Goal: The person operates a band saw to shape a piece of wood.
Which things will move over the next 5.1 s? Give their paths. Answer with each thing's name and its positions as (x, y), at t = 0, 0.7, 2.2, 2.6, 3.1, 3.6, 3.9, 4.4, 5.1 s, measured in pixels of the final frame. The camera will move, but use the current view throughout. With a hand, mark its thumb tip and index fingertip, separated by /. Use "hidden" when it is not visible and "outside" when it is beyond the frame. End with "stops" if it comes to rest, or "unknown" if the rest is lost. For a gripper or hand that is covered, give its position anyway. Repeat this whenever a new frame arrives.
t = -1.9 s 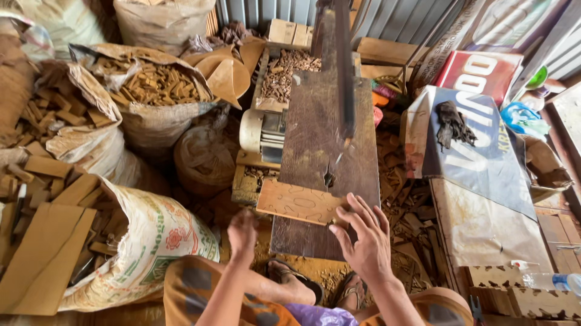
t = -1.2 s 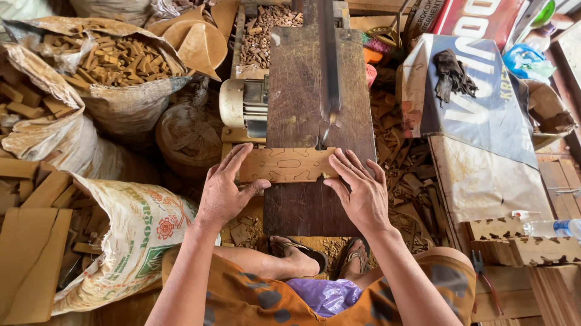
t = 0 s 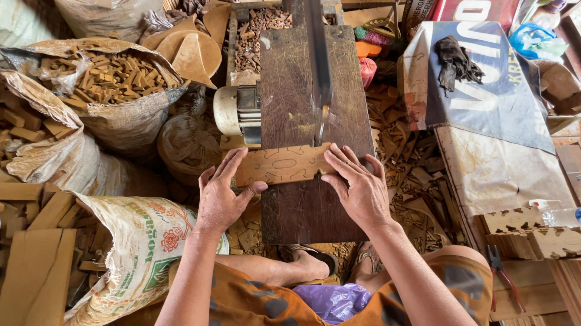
wooden board with drawn pattern: (284, 164) (285, 166) (340, 178) (348, 173) (351, 164) (347, 148) (345, 145) (347, 140) (321, 184)
left hand: (267, 184)/(245, 149) (273, 188)/(246, 154) (356, 225)/(342, 216) (316, 175)/(312, 178) (306, 137)/(306, 140) (304, 141)/(305, 146) (302, 141)/(303, 145) (298, 139)/(300, 142) (320, 209)/(285, 165)
right hand: (323, 178)/(326, 153) (328, 175)/(324, 148) (312, 181)/(324, 134) (314, 177)/(316, 127) (326, 177)/(328, 113) (336, 163)/(341, 130) (336, 158)/(338, 126) (341, 155)/(340, 122) (325, 206)/(343, 162)

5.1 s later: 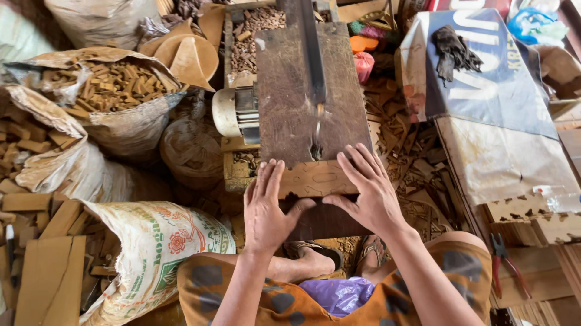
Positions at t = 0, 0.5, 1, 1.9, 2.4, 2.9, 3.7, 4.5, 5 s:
wooden board with drawn pattern: (318, 178) (318, 162) (319, 159) (317, 157) (314, 156) (322, 153) (328, 150) (323, 149) (323, 149)
left hand: (317, 203)/(281, 161) (311, 182)/(279, 148) (311, 179)/(280, 147) (310, 177)/(279, 144) (308, 176)/(279, 143) (300, 195)/(296, 163) (343, 188)/(320, 172) (328, 186)/(310, 167) (317, 184)/(305, 162)
right hand: (323, 200)/(338, 156) (324, 183)/(335, 138) (324, 181)/(333, 136) (321, 177)/(332, 134) (320, 176)/(331, 133) (328, 151)/(323, 122) (306, 121)/(291, 114) (313, 121)/(319, 121) (317, 120)/(316, 115)

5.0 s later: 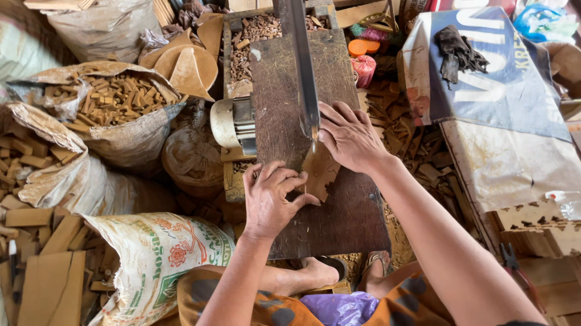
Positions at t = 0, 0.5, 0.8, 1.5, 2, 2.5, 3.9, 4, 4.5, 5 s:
wooden board with drawn pattern: (325, 163) (321, 162) (323, 159) (323, 153) (312, 136) (313, 139) (295, 154) (294, 154) (296, 160) (294, 161)
left hand: (319, 199)/(306, 177) (315, 194)/(305, 173) (322, 197)/(308, 175) (340, 194)/(317, 177) (327, 178)/(318, 176) (274, 156)/(301, 132) (295, 170)/(285, 174) (296, 173)/(285, 174) (306, 182)/(292, 185) (305, 180)/(293, 174)
right hand: (319, 133)/(318, 128) (322, 132)/(320, 123) (318, 129)/(316, 121) (322, 123)/(309, 99) (321, 176)/(326, 173) (310, 187)/(327, 162) (340, 156)/(317, 139) (340, 155)/(315, 137) (337, 147)/(312, 140) (333, 145)/(311, 139)

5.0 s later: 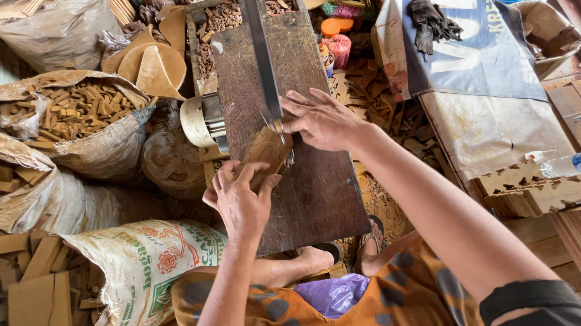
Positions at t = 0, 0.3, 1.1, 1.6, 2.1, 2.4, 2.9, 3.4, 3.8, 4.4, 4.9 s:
wooden board with drawn pattern: (264, 156) (264, 147) (270, 125) (269, 124) (269, 123) (277, 101) (357, 182) (324, 193) (291, 200) (292, 178) (292, 175)
left hand: (277, 174)/(265, 169) (267, 165)/(264, 168) (276, 138)/(269, 132) (278, 138)/(268, 131) (277, 136)/(265, 127) (278, 138)/(274, 132) (174, 238)/(171, 228) outside (286, 265)/(245, 213) (294, 215)/(265, 187) (294, 213)/(266, 185)
right hand: (304, 134)/(281, 130) (306, 136)/(290, 128) (308, 163)/(304, 139) (310, 160)/(304, 136) (307, 156)/(302, 131) (307, 141)/(307, 111) (394, 219)/(404, 189) (345, 202)/(327, 187) (333, 176)/(303, 167) (337, 155)/(309, 144) (336, 152)/(308, 141)

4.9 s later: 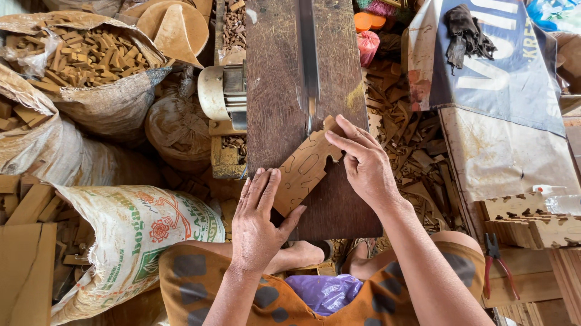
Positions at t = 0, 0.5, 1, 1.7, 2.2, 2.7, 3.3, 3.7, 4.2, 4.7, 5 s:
wooden board with drawn pattern: (306, 166) (305, 165) (297, 164) (292, 161) (294, 159) (289, 148) (285, 129) (284, 128) (283, 143) (285, 157) (289, 160)
left hand: (302, 204)/(278, 171) (299, 204)/(276, 169) (292, 202)/(272, 165) (278, 195)/(267, 155) (278, 195)/(268, 154) (269, 140)/(260, 124) (277, 111)/(278, 90) (273, 118)/(271, 95) (261, 146)/(258, 123) (260, 195)/(255, 160) (262, 199)/(262, 177)
right hand: (353, 150)/(328, 133) (354, 150)/(326, 132) (350, 150)/(322, 135) (345, 156)/(321, 139) (344, 153)/(325, 136) (323, 177)/(324, 150) (292, 172)/(312, 149) (302, 171)/(315, 146) (326, 167)/(319, 136) (325, 138)/(315, 120) (316, 135)/(312, 117)

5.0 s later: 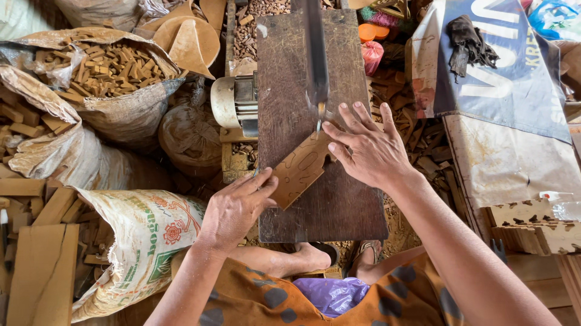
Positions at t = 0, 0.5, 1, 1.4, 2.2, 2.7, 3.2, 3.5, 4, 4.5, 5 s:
wooden board with drawn pattern: (302, 166) (320, 169) (330, 165) (338, 162) (339, 157) (335, 151) (333, 146) (335, 149) (336, 151) (330, 148) (334, 146)
left hand: (277, 203)/(277, 182) (318, 215)/(307, 196) (345, 211)/(330, 202) (367, 204)/(349, 196) (308, 125)/(293, 120) (308, 125)/(293, 122) (311, 120)/(296, 118) (310, 119)/(297, 117) (304, 113)/(298, 113) (306, 110)/(304, 108) (315, 112)/(316, 107)
right hand: (328, 142)/(325, 126) (302, 173)/(319, 125) (311, 177)/(309, 117) (315, 179)/(303, 119) (309, 178)/(303, 97) (330, 189)/(356, 139) (333, 181)/(354, 135) (331, 181)/(354, 133) (331, 188)/(354, 139) (319, 187)/(352, 149) (333, 185)/(354, 136)

